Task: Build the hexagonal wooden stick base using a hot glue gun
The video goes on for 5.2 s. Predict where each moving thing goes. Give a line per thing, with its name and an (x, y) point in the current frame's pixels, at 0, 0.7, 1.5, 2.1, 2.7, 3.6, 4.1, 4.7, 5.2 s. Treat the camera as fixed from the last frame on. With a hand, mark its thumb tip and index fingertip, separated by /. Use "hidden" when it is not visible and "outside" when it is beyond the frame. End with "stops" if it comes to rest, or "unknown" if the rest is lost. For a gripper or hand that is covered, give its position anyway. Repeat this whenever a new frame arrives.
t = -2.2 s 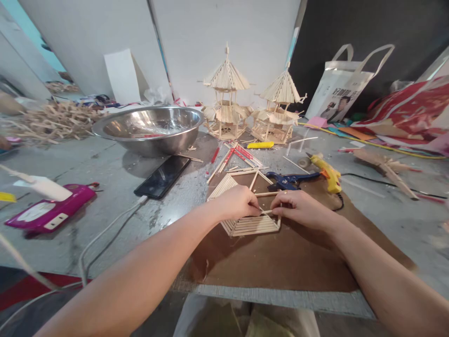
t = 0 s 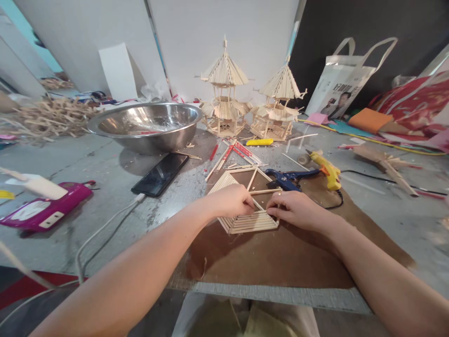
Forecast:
short wooden stick: (254, 212) (254, 212) (254, 211) (259, 203) (265, 191) (246, 167) (249, 169) (253, 180) (250, 167)
blue cutting shears: (286, 178) (286, 178) (286, 178) (286, 178) (286, 178) (310, 154) (312, 157) (315, 164) (296, 169)
left hand: (253, 214)/(254, 217) (252, 214)/(256, 215) (251, 213)/(255, 215) (264, 203)/(260, 206) (259, 193)/(257, 198) (248, 168)/(248, 177) (251, 168)/(252, 176) (260, 176)/(261, 185) (253, 166)/(253, 176)
right hand: (269, 211)/(268, 214) (269, 212)/(266, 214) (269, 211)/(267, 215) (271, 203)/(270, 205) (280, 185)/(278, 186) (302, 170)/(307, 166) (304, 173)/(302, 172) (304, 186)/(281, 175) (294, 185)/(294, 167)

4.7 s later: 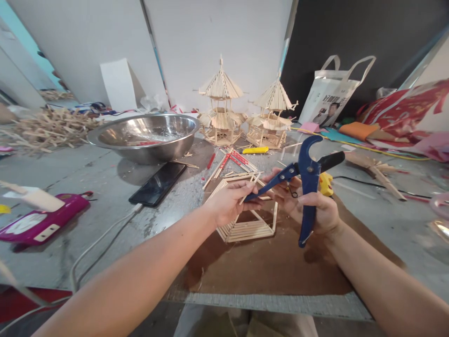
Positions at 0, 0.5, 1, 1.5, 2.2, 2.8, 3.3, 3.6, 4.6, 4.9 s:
short wooden stick: (250, 188) (246, 176) (258, 187) (259, 187) (259, 188) (257, 187) (255, 187) (254, 187) (248, 185) (252, 202)
blue cutting shears: (306, 173) (290, 177) (272, 190) (271, 192) (270, 192) (269, 192) (268, 192) (268, 192) (282, 180) (284, 180)
left hand: (256, 185)/(257, 193) (249, 175)/(249, 184) (261, 189)/(264, 198) (262, 193)/(266, 201) (263, 192)/(270, 198) (262, 191)/(268, 199) (261, 190)/(257, 204) (260, 189)/(255, 203) (252, 187)/(250, 190) (257, 205)/(251, 207)
right hand: (298, 193)/(276, 183) (289, 192)/(288, 175) (278, 205)/(274, 185) (278, 206)/(273, 187) (278, 207)/(272, 192) (280, 208)/(274, 195) (278, 206)/(277, 198) (277, 206)/(277, 199) (278, 190)/(294, 185) (280, 189)/(295, 183)

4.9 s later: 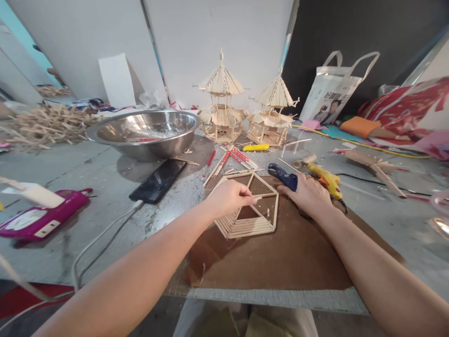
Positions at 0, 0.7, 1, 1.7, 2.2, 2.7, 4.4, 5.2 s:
short wooden stick: (252, 198) (250, 216) (249, 219) (248, 219) (246, 219) stops
blue cutting shears: (284, 177) (283, 182) (285, 182) (286, 184) (285, 184) (286, 184) (290, 190) (290, 190)
yellow hot glue gun: (327, 179) (327, 179) (327, 179) (327, 179) (327, 179) (327, 179) (331, 160) (334, 153)
left hand: (257, 202)/(251, 204) (257, 215)/(253, 216) (255, 217)/(251, 220) (253, 218)/(251, 221) (254, 219)/(251, 222) (254, 220)/(250, 222) (248, 220)/(254, 222) (246, 220)/(254, 221)
right hand: (280, 186)/(296, 180) (280, 186)/(293, 181) (281, 185)/(291, 181) (281, 188)/(285, 179) (281, 190)/(285, 181) (282, 189)/(286, 180) (338, 164)/(335, 166) (339, 162)/(339, 161)

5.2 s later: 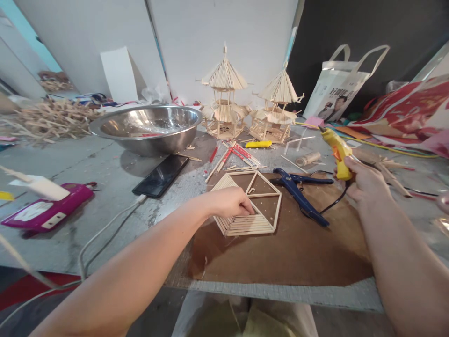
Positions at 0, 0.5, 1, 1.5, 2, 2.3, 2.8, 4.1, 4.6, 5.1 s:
short wooden stick: (245, 215) (245, 216) (245, 216) (252, 203) (251, 180) (251, 181) (251, 182) (242, 169) stops
yellow hot glue gun: (338, 150) (345, 148) (338, 150) (331, 154) (301, 170) (299, 171) (299, 171) (294, 180) stops
left hand: (247, 216)/(255, 217) (249, 217)/(254, 219) (251, 217)/(254, 219) (253, 207)/(253, 207) (253, 185)/(251, 187) (253, 183)/(251, 186) (253, 184)/(250, 186) (246, 168)/(241, 172) stops
right hand: (343, 160)/(343, 159) (343, 164)/(342, 159) (335, 167)/(332, 162) (312, 172)/(313, 167) (293, 177)/(291, 185) (294, 177)/(293, 188) (292, 178)/(294, 190) (285, 192)/(283, 188) stops

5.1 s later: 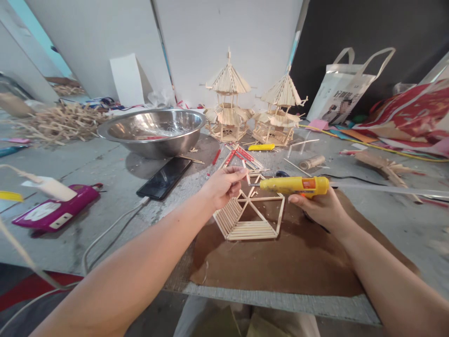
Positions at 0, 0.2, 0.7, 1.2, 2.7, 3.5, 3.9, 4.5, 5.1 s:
short wooden stick: (246, 173) (246, 173) (256, 197) (254, 213) (248, 220) stops
yellow hot glue gun: (297, 185) (297, 185) (311, 173) (308, 175) (306, 175) (293, 192) (295, 196) (294, 199) (293, 199)
left hand: (250, 171)/(245, 176) (250, 171)/(245, 176) (258, 200)/(258, 199) (257, 214)/(260, 216) (251, 220)/(255, 222) stops
right hand: (288, 198)/(285, 190) (288, 198)/(286, 192) (299, 182)/(303, 189) (297, 183)/(300, 190) (295, 184)/(300, 190) (291, 202)/(298, 207) (295, 207)/(300, 211) (294, 209)/(297, 212) (294, 210)/(295, 211)

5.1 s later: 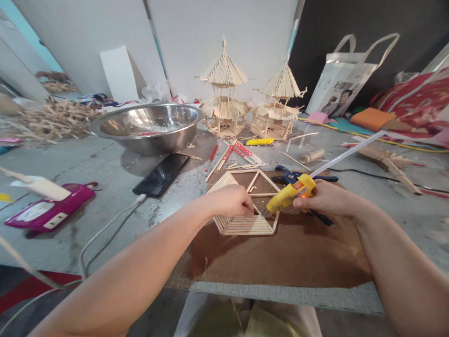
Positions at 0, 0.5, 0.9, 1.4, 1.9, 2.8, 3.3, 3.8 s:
yellow hot glue gun: (292, 194) (292, 194) (292, 193) (292, 194) (292, 193) (293, 195) (303, 174) (315, 159)
left hand: (253, 217)/(252, 217) (251, 216)/(252, 217) (249, 216)/(253, 218) (249, 216)/(253, 218) (248, 216)/(253, 219) (248, 216)/(253, 218) (249, 211)/(252, 210) (247, 169)/(252, 171)
right hand: (293, 204)/(293, 206) (291, 203)/(296, 207) (292, 203)/(295, 206) (291, 204)/(293, 206) (291, 204)/(294, 206) (294, 206)/(300, 210) (298, 183)/(303, 195) (306, 165)/(303, 172)

